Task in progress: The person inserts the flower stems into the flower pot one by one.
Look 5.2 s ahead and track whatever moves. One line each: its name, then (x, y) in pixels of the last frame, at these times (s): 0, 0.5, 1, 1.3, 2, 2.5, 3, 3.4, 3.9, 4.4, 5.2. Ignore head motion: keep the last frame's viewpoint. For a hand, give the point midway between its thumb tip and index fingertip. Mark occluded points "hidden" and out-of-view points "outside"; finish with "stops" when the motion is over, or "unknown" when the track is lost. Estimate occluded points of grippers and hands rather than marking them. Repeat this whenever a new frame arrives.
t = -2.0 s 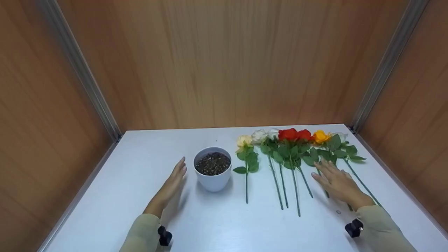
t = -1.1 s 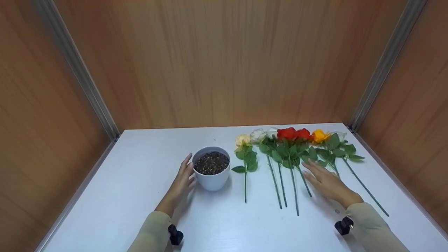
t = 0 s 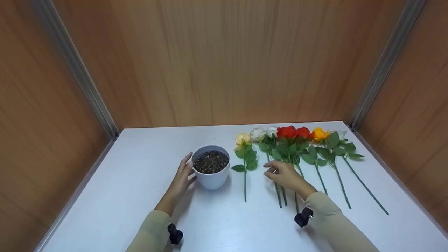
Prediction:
pale yellow rose: (245, 156) (245, 156) (245, 156) (245, 156) (246, 152) (244, 144) (241, 123) (233, 113) (224, 102) (222, 103) (213, 113)
right hand: (261, 170) (248, 171) (241, 173) (241, 172) (243, 168) (241, 160) (240, 146) (234, 138) (223, 130) (216, 130) (205, 136)

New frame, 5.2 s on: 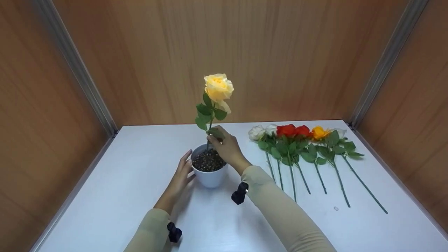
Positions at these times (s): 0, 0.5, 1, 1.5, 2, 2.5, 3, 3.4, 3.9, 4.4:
pale yellow rose: (213, 111) (207, 117) (202, 119) (201, 120) (199, 122) (196, 124) stops
right hand: (205, 134) (201, 140) (198, 144) (199, 147) stops

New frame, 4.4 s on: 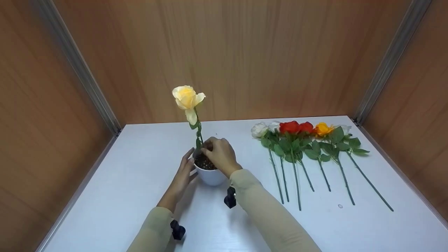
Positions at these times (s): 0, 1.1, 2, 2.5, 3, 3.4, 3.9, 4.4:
right hand: (199, 147) (211, 145) (252, 150) (270, 160) (270, 169) (269, 168) (268, 166) (267, 162)

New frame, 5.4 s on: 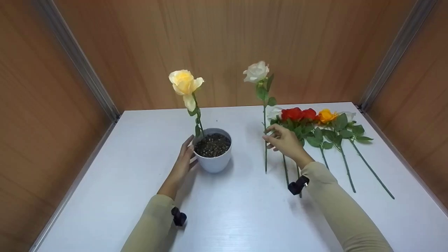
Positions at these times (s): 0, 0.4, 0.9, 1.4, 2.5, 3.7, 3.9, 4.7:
cream rose with pink center: (265, 107) (257, 96) (247, 81) (231, 70) (211, 81) (215, 88) (221, 88) (203, 93)
right hand: (260, 135) (253, 127) (243, 115) (229, 107) (208, 110) (207, 120) (209, 122) (203, 126)

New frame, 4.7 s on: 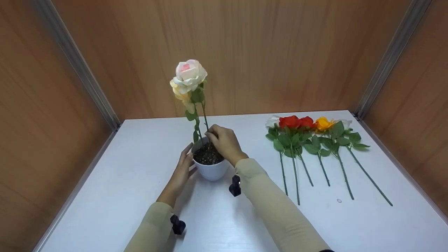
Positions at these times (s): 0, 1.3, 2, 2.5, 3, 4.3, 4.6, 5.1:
right hand: (202, 134) (205, 136) (201, 136) (202, 136) (206, 137) (256, 152) (270, 160) (276, 172)

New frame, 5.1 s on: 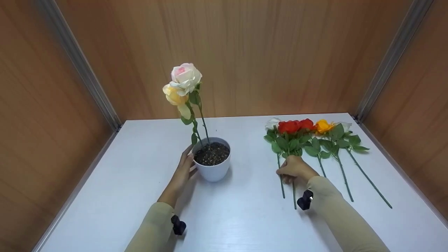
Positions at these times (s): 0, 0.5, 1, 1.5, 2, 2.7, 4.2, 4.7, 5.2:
white rose: (277, 150) (272, 146) (265, 138) (251, 122) (240, 114) (236, 102) (232, 86) (226, 87) (214, 94)
right hand: (276, 174) (274, 168) (262, 159) (248, 149) (237, 142) (230, 131) (221, 124) (217, 125) (212, 129)

